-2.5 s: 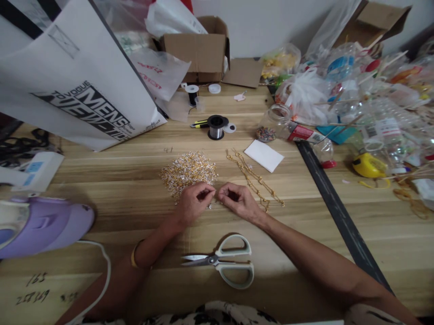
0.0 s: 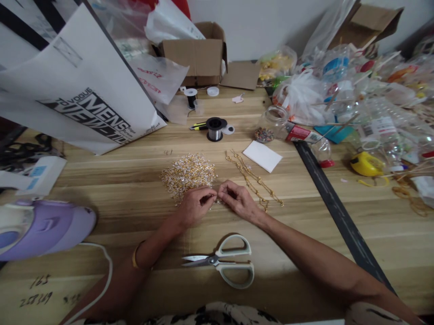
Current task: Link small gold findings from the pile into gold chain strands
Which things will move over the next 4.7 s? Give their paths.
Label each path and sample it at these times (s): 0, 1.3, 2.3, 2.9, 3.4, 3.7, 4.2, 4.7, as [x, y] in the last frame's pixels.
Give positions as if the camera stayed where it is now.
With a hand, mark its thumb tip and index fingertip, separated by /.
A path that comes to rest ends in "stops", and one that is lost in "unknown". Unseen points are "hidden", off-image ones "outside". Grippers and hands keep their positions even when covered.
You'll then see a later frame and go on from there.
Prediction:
short gold beaded chain piece: [217, 200] [218, 199] [210, 200] stops
left hand: [215, 197]/[218, 200] [217, 198]/[218, 201] [214, 191]/[212, 193] [212, 191]/[210, 193] [212, 192]/[211, 195] [213, 193]/[212, 193] [214, 193]/[211, 192] [215, 196]/[213, 196]

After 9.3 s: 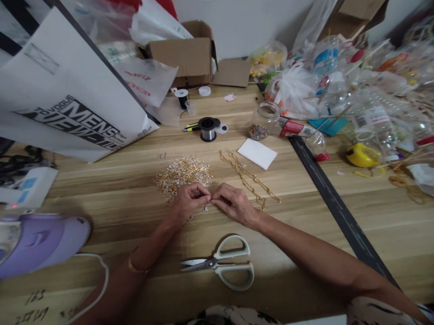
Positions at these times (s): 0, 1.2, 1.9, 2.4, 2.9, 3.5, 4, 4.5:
right hand: [212, 202]/[213, 203] [211, 200]/[213, 198] [214, 194]/[211, 190] [213, 196]/[209, 195] [214, 194]/[214, 198] [212, 196]/[213, 196] [214, 192]/[214, 195] [216, 190]/[217, 194]

